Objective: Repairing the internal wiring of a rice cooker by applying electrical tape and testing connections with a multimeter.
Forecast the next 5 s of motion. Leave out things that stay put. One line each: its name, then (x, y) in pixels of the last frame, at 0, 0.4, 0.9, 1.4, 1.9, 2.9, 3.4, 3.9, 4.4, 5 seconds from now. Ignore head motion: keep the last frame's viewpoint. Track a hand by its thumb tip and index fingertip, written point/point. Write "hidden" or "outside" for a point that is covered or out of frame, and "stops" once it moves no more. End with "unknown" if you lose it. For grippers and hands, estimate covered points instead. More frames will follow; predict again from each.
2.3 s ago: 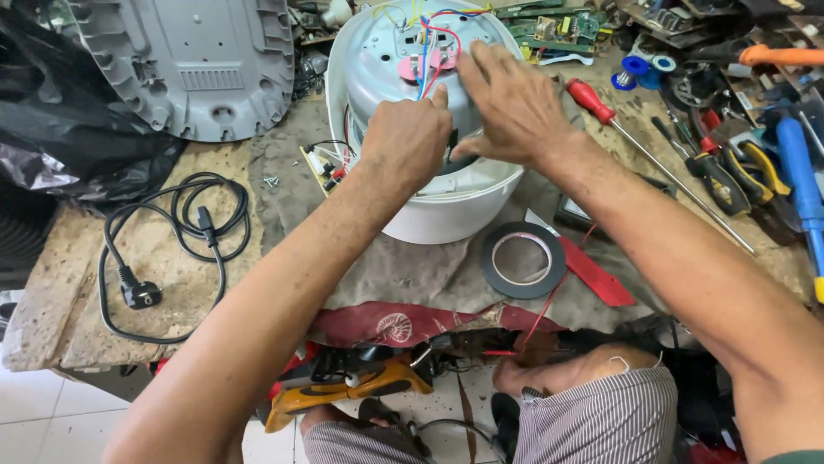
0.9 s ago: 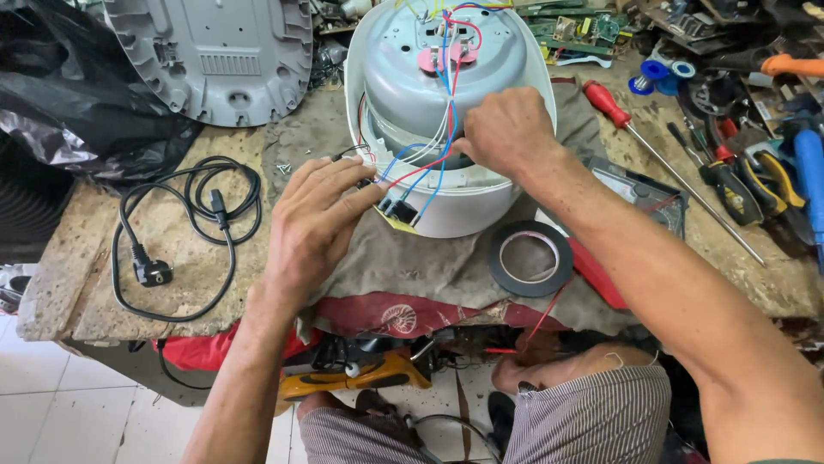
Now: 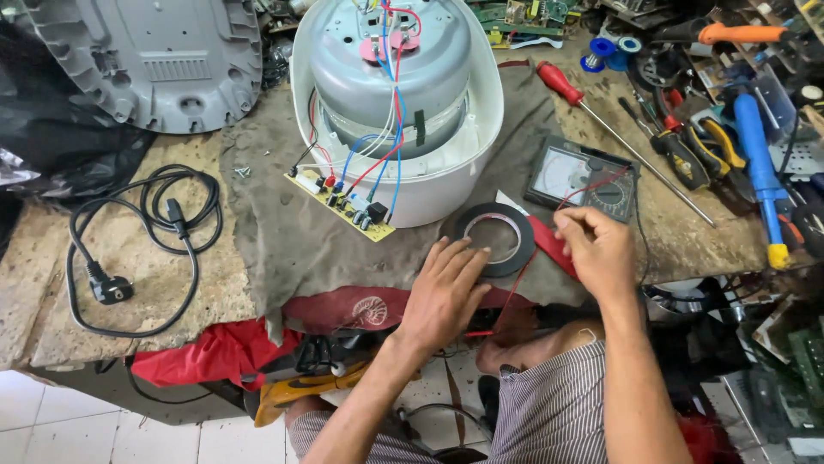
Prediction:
roll of dark tape: (493, 238) (496, 237) (459, 255) (447, 272) (443, 300) (432, 297) (436, 308) (442, 309) (448, 310) (465, 292)
red utility knife: (546, 240) (546, 240) (546, 240) (546, 240) (546, 240) (546, 240) (546, 240) (546, 240) (570, 226) (518, 283)
left hand: (487, 285)/(488, 256) (452, 276)/(442, 247) (475, 288)/(477, 265) (483, 315)/(467, 288) (471, 332)/(454, 304) (440, 327)/(435, 306) (443, 336)/(438, 315) (436, 334)/(435, 297) (444, 330)/(438, 293) (470, 325)/(465, 292)
right hand: (562, 220)/(556, 217) (482, 273)/(492, 252) (476, 302)/(469, 279) (475, 299)/(479, 270) (475, 310)/(479, 310) (427, 123)/(401, 23) (424, 118)/(408, 18) (502, 165)/(508, 142) (564, 243)/(579, 218) (478, 297)/(485, 305)

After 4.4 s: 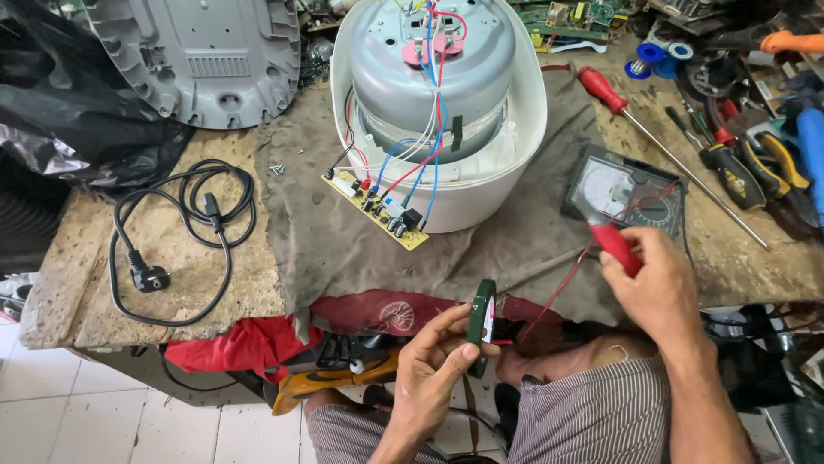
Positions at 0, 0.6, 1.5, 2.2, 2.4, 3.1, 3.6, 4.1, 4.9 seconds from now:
roll of dark tape: (482, 325) (498, 307) (516, 277) (515, 264) (513, 262) (513, 269) (511, 263) (518, 273) (512, 249)
red utility knife: (613, 242) (557, 302) (565, 340) (550, 316) (549, 311) (607, 259) (585, 251) (590, 256) (599, 264)
short cut strip of dark green tape: hidden hidden hidden (534, 342) (528, 338) (510, 325) (499, 317) (507, 319) (459, 132)
left hand: (477, 346)/(471, 306) (505, 343)/(501, 309) (512, 307)/(518, 292) (529, 315)/(529, 311) (524, 314)/(515, 265) (520, 323)/(492, 225) (508, 300)/(484, 210) (515, 304)/(524, 224) (537, 285)/(525, 269)
right hand: (604, 260)/(622, 234) (514, 315)/(521, 323) (551, 359)/(539, 294) (538, 327)/(530, 271) (536, 322)/(536, 263) (607, 258)/(629, 205) (562, 249)/(559, 231) (532, 270)/(526, 279) (487, 134)/(497, 132)

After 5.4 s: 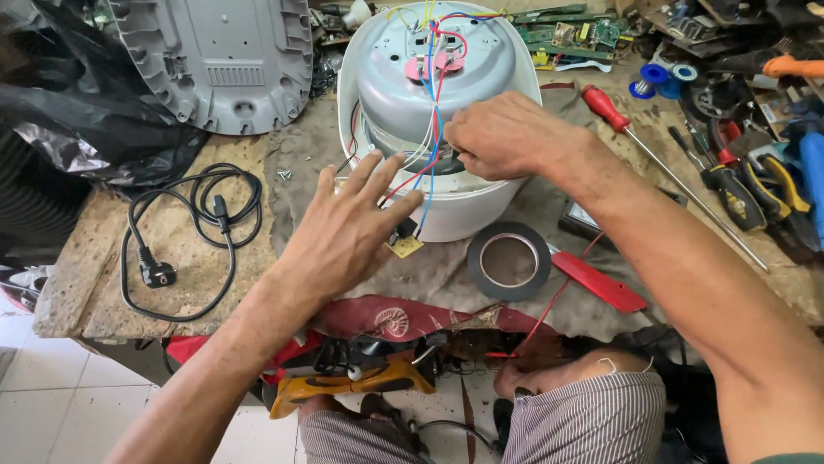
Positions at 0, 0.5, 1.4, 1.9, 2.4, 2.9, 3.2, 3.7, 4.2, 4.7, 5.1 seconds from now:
yellow and green circuit board with wires: (386, 224) (323, 163) (327, 129) stops
left hand: (394, 252)/(415, 193) (284, 188)/(343, 172) (404, 157)/(410, 174) (409, 154)/(423, 171) (411, 157)/(416, 175) (413, 159)/(425, 173) (416, 160)/(428, 171) (414, 160)/(432, 171) (416, 157)/(445, 169) (419, 152)/(438, 171) (420, 155)/(419, 166)

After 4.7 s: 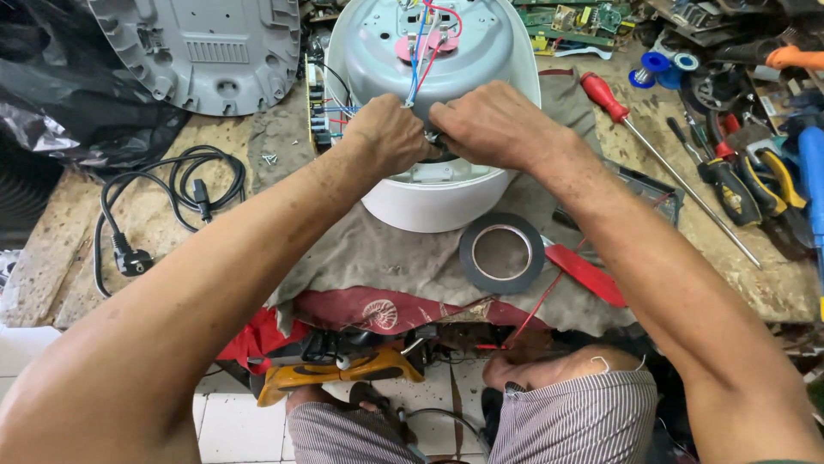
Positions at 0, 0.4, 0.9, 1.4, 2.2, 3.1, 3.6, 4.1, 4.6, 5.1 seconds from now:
left hand: (409, 141)/(429, 162) (411, 144)/(410, 156) (410, 144)/(420, 157) (422, 143)/(404, 124) (424, 131)/(410, 126) (431, 125)/(419, 125) (442, 128)/(418, 119) (437, 122)/(410, 127) (435, 71)/(406, 101) (423, 79)/(403, 102)
right hand: (457, 125)/(460, 125) (452, 131)/(461, 126) (448, 129)/(462, 125) (450, 129)/(460, 124) (444, 119)/(459, 119) (437, 119)/(452, 116) (455, 96)/(453, 44) (469, 102)/(443, 43) (470, 108)/(472, 15) (430, 129)/(447, 15)

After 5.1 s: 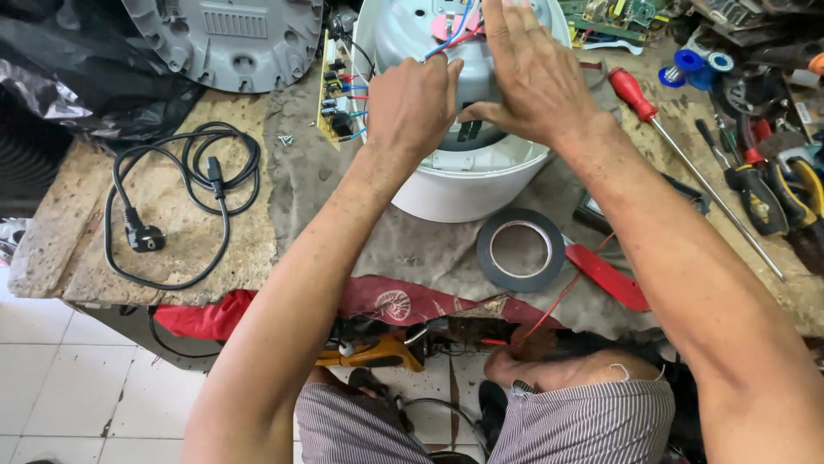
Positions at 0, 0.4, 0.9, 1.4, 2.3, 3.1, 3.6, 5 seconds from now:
yellow and green circuit board with wires: (337, 93) (337, 93) (337, 93) (337, 93) (337, 93) (337, 93) (337, 93) (358, 158)
left hand: (457, 63)/(433, 87) (460, 61)/(435, 88) (456, 64)/(435, 88) (456, 66)/(433, 90) (457, 71)/(433, 92) (458, 74)/(434, 95) (457, 75)/(435, 94) (426, 125)/(415, 116)
right hand: (459, 117)/outside (460, 119)/outside (471, 124)/(483, 2) (480, 112)/outside (481, 132)/outside (485, 128)/outside (446, 116)/outside (495, 121)/(499, 128)

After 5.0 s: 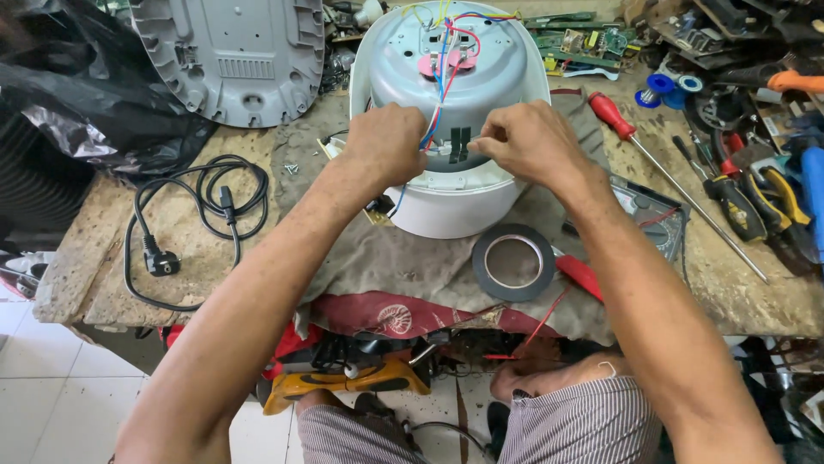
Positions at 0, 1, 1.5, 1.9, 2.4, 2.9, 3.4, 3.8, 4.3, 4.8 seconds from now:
yellow and green circuit board with wires: (358, 184) (367, 194) (382, 211) (378, 210) (432, 210) (408, 199) (393, 200) (379, 196) (385, 197) (458, 183)
left hand: (419, 152)/(409, 144) (427, 152)/(412, 151) (416, 150)/(420, 129) (357, 206)/(366, 192) (413, 202)/(420, 201) (382, 187)/(387, 175) (371, 188)/(372, 177) (352, 185)/(355, 172) (360, 185)/(361, 170) (435, 166)/(435, 154)
right hand: (480, 146)/(484, 152) (461, 138)/(491, 154) (475, 115)/(499, 129) (506, 212)/(509, 208) (490, 130)/(494, 128) (463, 134)/(497, 136) (457, 141)/(493, 147) (444, 149)/(473, 43) (463, 119)/(489, 42) (500, 187)/(501, 175)

